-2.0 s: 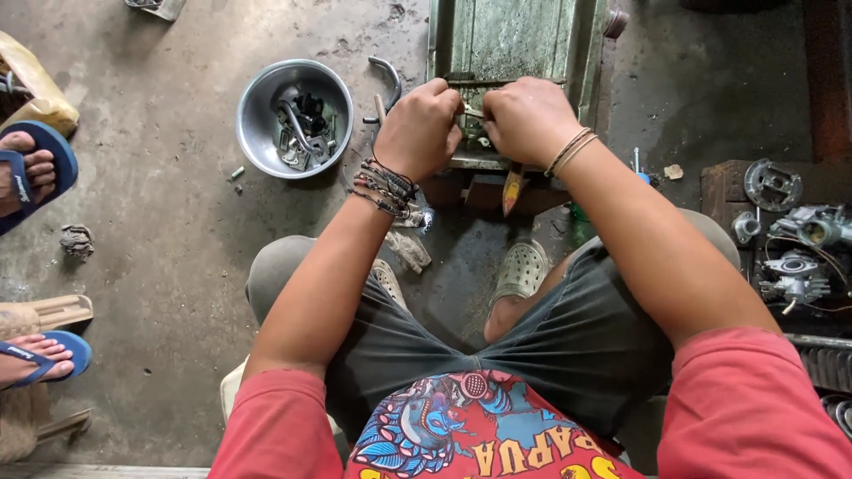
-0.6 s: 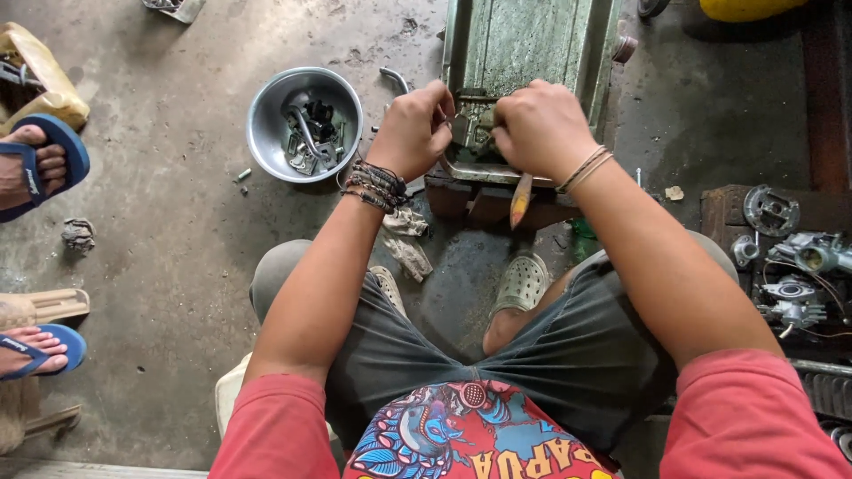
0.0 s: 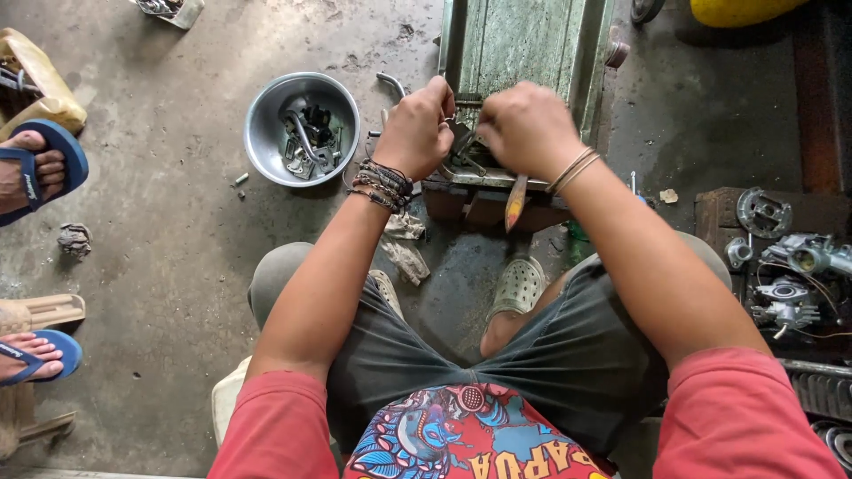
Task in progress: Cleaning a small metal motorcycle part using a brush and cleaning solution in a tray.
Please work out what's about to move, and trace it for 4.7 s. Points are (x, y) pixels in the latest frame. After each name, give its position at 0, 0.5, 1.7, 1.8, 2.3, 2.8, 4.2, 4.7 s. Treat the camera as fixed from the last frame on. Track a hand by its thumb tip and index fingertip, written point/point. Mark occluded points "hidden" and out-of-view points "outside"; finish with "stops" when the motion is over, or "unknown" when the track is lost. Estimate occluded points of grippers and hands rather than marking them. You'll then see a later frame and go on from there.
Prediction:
small metal bracket with flat plate: (458, 134) (457, 137) (455, 139) (457, 140) (458, 137) (465, 135) (464, 123) (473, 123)
thin bent metal scraping rod: (467, 141) (477, 135) (470, 147) (476, 115) (501, 109) (479, 142) (518, 122) (505, 149)
left hand: (440, 130)/(447, 115) (434, 127)/(445, 110) (439, 122)/(452, 120) (439, 121)/(454, 120) (442, 125)/(453, 124) (451, 131)/(457, 125) (466, 124)/(465, 117) (468, 121)/(468, 114)
right hand: (476, 129)/(487, 133) (490, 116)/(503, 121) (467, 129)/(479, 130) (467, 120)/(473, 122) (495, 109)/(507, 111) (486, 134)/(500, 132) (523, 117)/(527, 115) (508, 151)/(514, 148)

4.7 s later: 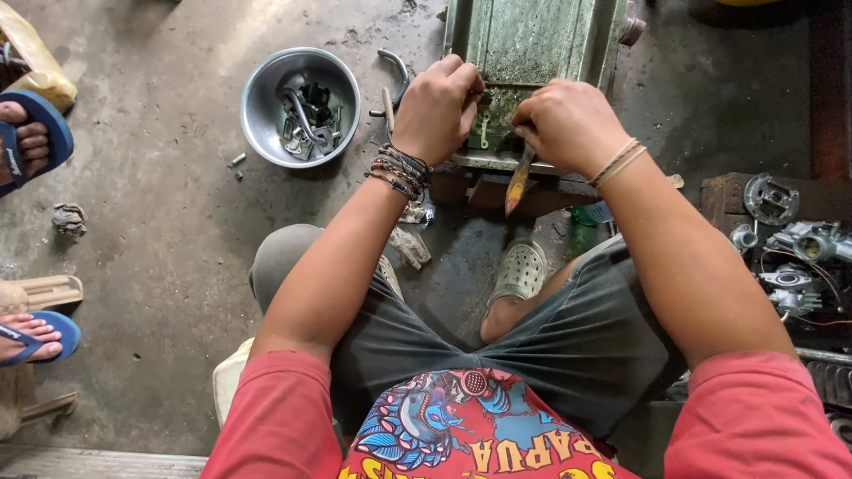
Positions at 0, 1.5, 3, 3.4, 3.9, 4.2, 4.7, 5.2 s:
thin bent metal scraping rod: (511, 129) hidden hidden hidden hidden (499, 90) (495, 90) (491, 90)
left hand: (474, 98)/(475, 91) (478, 97)/(472, 92) (477, 101)/(473, 93) (475, 102)/(470, 94) (473, 92)/(470, 85) (474, 86)/(469, 79) (470, 77)/(463, 74) (466, 76)/(454, 73)
right hand: (515, 131)/(520, 128) (509, 145)/(512, 145) (506, 138)/(510, 139) (505, 121)/(512, 117) (500, 109)/(505, 104) (509, 107)/(519, 103) (479, 106)/(505, 119) (488, 101)/(511, 107)

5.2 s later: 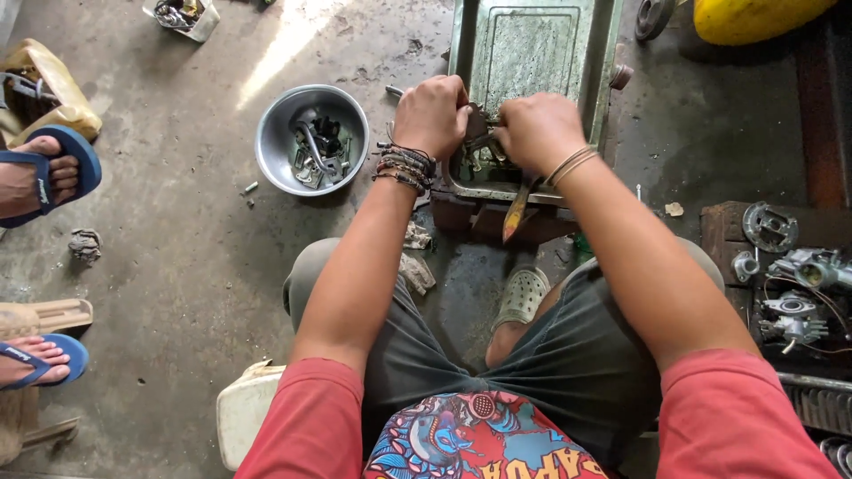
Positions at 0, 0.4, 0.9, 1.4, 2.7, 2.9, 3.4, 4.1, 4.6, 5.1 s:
small metal bracket with flat plate: (475, 125) (475, 130) (475, 134) (469, 136) (467, 142) (469, 143) (482, 132) (498, 156) (462, 154) (465, 155)
thin bent metal scraping rod: (493, 124) (490, 122) (492, 123) (480, 122) (491, 149) (478, 157) (531, 123) (537, 121) (505, 156) (509, 150)
left hand: (469, 111)/(458, 108) (470, 114)/(462, 113) (469, 117)/(463, 120) (465, 117)/(463, 118) (457, 129)/(451, 129) (459, 129)/(452, 129) (483, 122)/(486, 121) (502, 150)/(500, 153) (438, 146)/(444, 139) (442, 147)/(450, 135)
right hand: (490, 133)/(512, 139) (487, 130)/(505, 133) (503, 131)/(513, 128) (481, 135)/(494, 133) (508, 139)/(521, 141) (491, 152)/(503, 155) (545, 109)/(554, 122) (551, 109)/(562, 117) (509, 145)/(525, 152) (514, 133)/(525, 147)

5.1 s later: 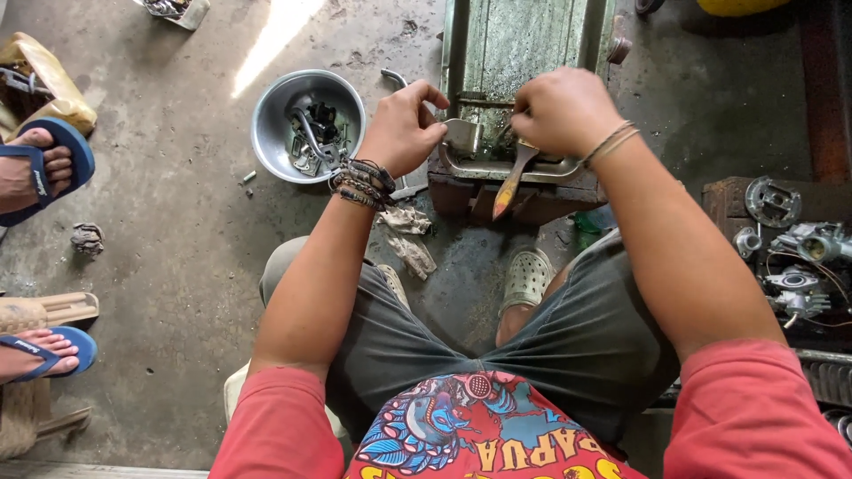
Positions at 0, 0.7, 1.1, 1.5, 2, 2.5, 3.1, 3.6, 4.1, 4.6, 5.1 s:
thin bent metal scraping rod: (506, 129) (501, 108) (499, 106) (495, 115) (473, 139) (486, 113) (474, 134) (492, 115) (488, 113) (494, 106) (482, 114)
right hand: (511, 111)/(522, 126) (507, 88)/(514, 101) (509, 88)/(519, 98) (508, 94)/(518, 107) (480, 124)/(489, 126) (500, 92)/(515, 106) (476, 118)/(499, 127) (496, 101)/(513, 102) (494, 111)/(501, 111) (503, 99)/(507, 101) (490, 102)/(496, 106)

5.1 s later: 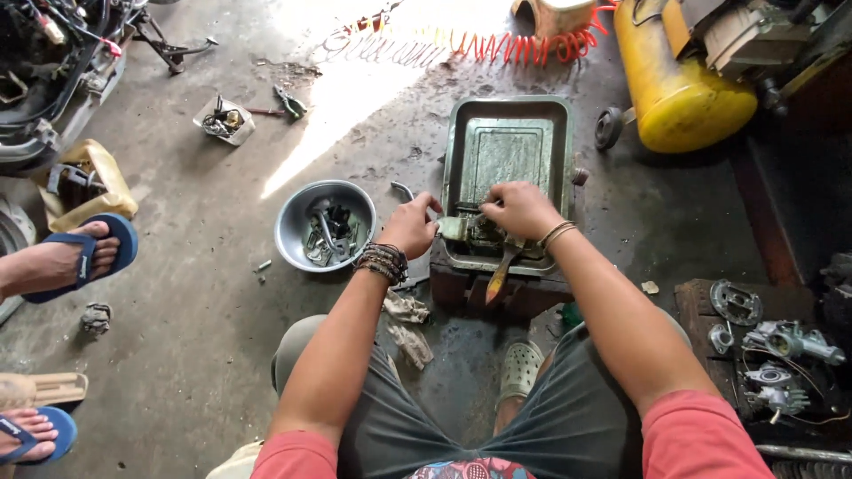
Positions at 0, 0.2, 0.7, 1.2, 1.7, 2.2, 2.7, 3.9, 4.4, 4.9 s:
thin bent metal scraping rod: (477, 218) (480, 218) (482, 215) (475, 221) (491, 216) (475, 223) (497, 202) (473, 223) (484, 219) (469, 221)
left hand: (437, 224)/(441, 213) (435, 225)/(441, 215) (436, 225)/(443, 214) (435, 225)/(441, 214) (436, 225)/(440, 214) (443, 225)/(450, 213) (447, 226)/(456, 210) stops
right hand: (482, 209)/(488, 213) (489, 208)/(493, 210) (485, 208)/(491, 208) (483, 216)/(486, 213) (499, 213)/(504, 209) (482, 219)/(486, 216) (502, 198)/(510, 195) (473, 212)/(482, 217) (488, 204)/(499, 213) (472, 218)/(482, 217)

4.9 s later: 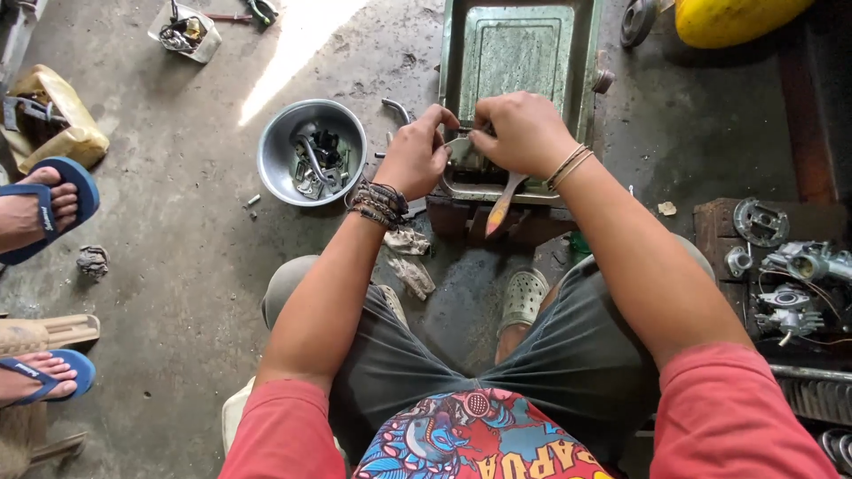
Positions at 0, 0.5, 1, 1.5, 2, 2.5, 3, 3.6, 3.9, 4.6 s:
thin bent metal scraping rod: (470, 141) (503, 116) (482, 140) (513, 120) (521, 141) (497, 152) (498, 157) (485, 132) (487, 134) (498, 146)
left hand: (447, 150)/(458, 128) (445, 153)/(455, 130) (446, 144)/(455, 124) (444, 157)/(449, 137) (442, 149)/(442, 146) (434, 145)/(434, 141) (429, 144)/(430, 139) (433, 140)/(437, 136) (433, 140)/(437, 136) (446, 141)/(455, 137)
right hand: (473, 136)/(485, 135) (513, 105)/(523, 98) (488, 128)/(496, 128) (528, 115)/(544, 124) (537, 140)/(546, 138) (505, 157)/(508, 148) (507, 168)/(511, 161) (496, 123)/(502, 119) (497, 124)/(500, 122) (508, 131)/(518, 143)

